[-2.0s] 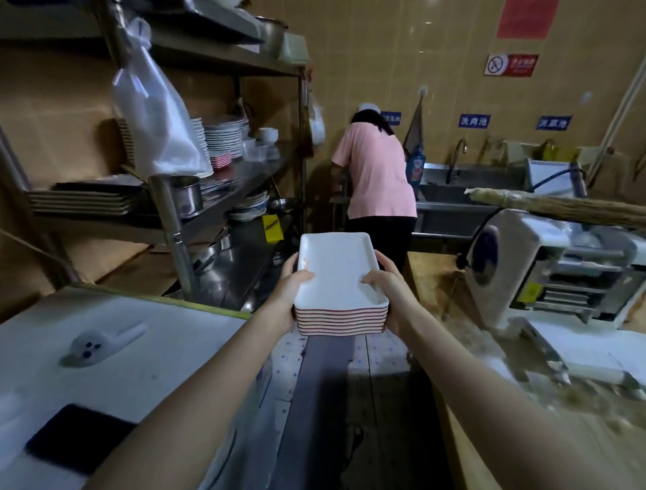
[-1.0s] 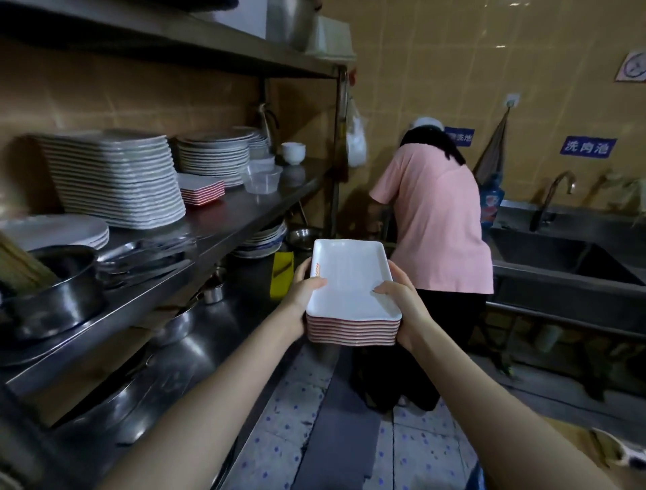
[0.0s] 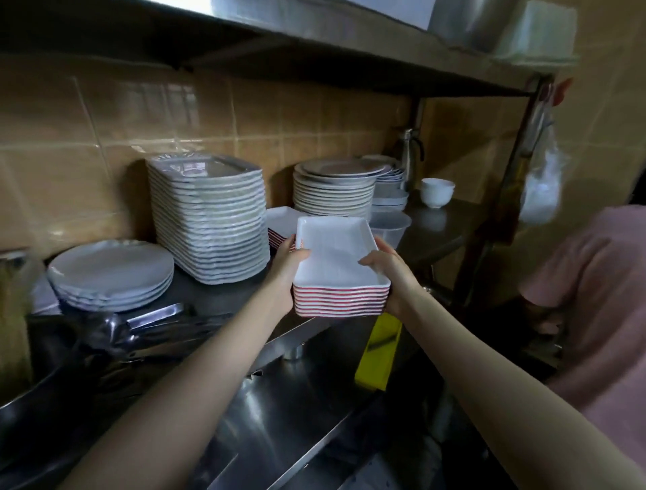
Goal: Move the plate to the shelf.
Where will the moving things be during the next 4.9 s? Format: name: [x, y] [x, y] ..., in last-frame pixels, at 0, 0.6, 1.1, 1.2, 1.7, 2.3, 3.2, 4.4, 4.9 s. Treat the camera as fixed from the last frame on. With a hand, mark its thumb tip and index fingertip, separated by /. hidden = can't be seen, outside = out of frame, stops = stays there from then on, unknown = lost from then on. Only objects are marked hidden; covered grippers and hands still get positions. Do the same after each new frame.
stack of red-rimmed white rectangular plates: [339, 264] [323, 213] [307, 202] [305, 201] [300, 202] [295, 206] [296, 203] hidden hidden
left hand: [311, 251]/[308, 233] [309, 211]/[299, 196] [303, 199]/[287, 187] [302, 201]/[283, 187] [295, 202]/[278, 192] [280, 202]/[269, 193] [301, 224]/[295, 208] outside unknown
right hand: [357, 263]/[356, 236] [337, 209]/[322, 192] [321, 199]/[304, 190] [319, 199]/[302, 189] [312, 200]/[301, 193] [307, 197]/[298, 194] [315, 228]/[311, 209] [19, 432]/outside unknown

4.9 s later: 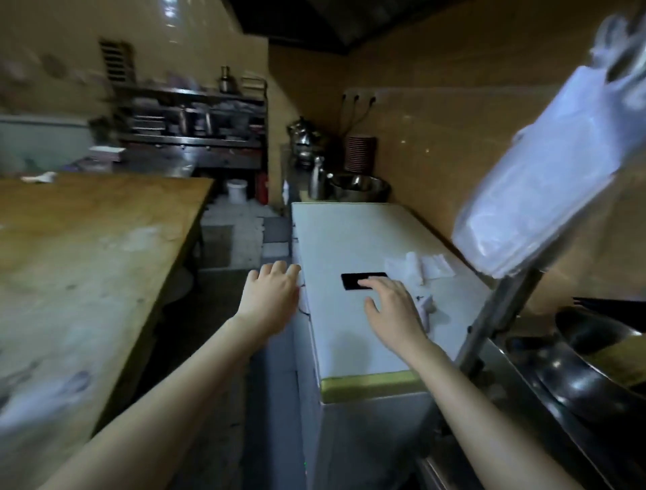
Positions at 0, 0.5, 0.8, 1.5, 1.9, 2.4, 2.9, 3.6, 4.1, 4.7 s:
left hand: [296, 284]/[294, 268] [199, 277]/[198, 263] [176, 240]/[178, 231] [214, 174]/[213, 169] [221, 159]/[220, 155] [215, 151]/[215, 147] [217, 144]/[217, 143] [197, 138]/[194, 137] [164, 131]/[159, 131] [141, 133]/[135, 133]
right hand: [369, 295]/[360, 278] [275, 269]/[266, 257] [246, 233]/[240, 224] [255, 179]/[251, 174] [253, 162]/[249, 157] [245, 152]/[241, 149] [246, 146]/[242, 144] [220, 134]/[216, 133] [184, 125]/[178, 124] [155, 132]/[149, 131]

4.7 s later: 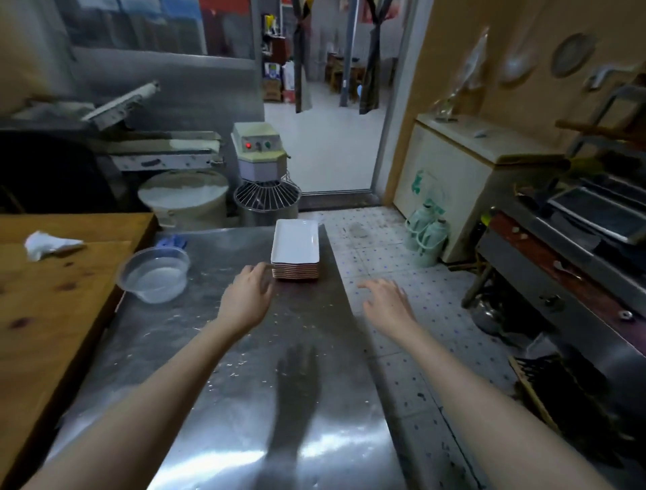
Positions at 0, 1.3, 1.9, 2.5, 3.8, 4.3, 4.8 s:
stack of red-rimmed white rectangular plates: [296, 249] [296, 249] [296, 254] [297, 278] [305, 364] stops
left hand: [271, 280]/[268, 268] [286, 249]/[276, 240] [284, 257]/[273, 242] [287, 282]/[274, 266] [296, 383]/[275, 354] [293, 368]/[269, 342] [291, 365]/[272, 351]
right hand: [368, 296]/[358, 280] [309, 252]/[313, 236] [310, 258]/[314, 240] [313, 284]/[317, 263] [329, 382]/[332, 347] [325, 373]/[335, 350] [318, 363]/[317, 362]

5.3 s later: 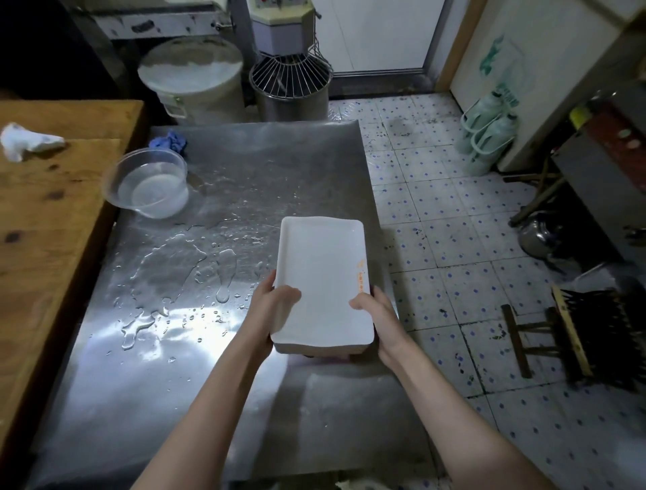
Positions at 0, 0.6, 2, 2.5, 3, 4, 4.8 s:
stack of red-rimmed white rectangular plates: [322, 284] [310, 335] hidden hidden hidden hidden hidden
left hand: [297, 301]/[303, 278] [275, 376]/[242, 300] unknown
right hand: [348, 304]/[345, 287] [356, 345]/[351, 268] unknown

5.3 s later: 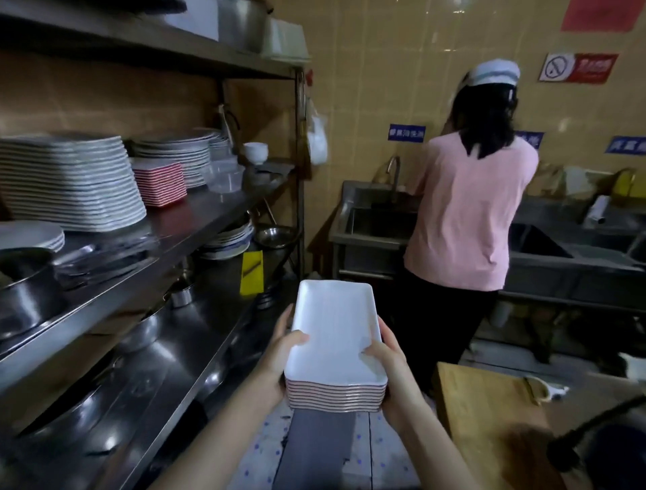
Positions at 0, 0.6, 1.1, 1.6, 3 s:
stack of red-rimmed white rectangular plates: [335, 343] [284, 212] [234, 176] [195, 145] [144, 148]
left hand: [312, 340]/[308, 303] [265, 211]/[260, 195] [218, 176]/[210, 161] [181, 140]/[167, 134] [126, 139]/[114, 154]
right hand: [357, 351]/[361, 316] [293, 205]/[296, 195] [247, 174]/[240, 163] [209, 141]/[198, 137] [163, 130]/[158, 137]

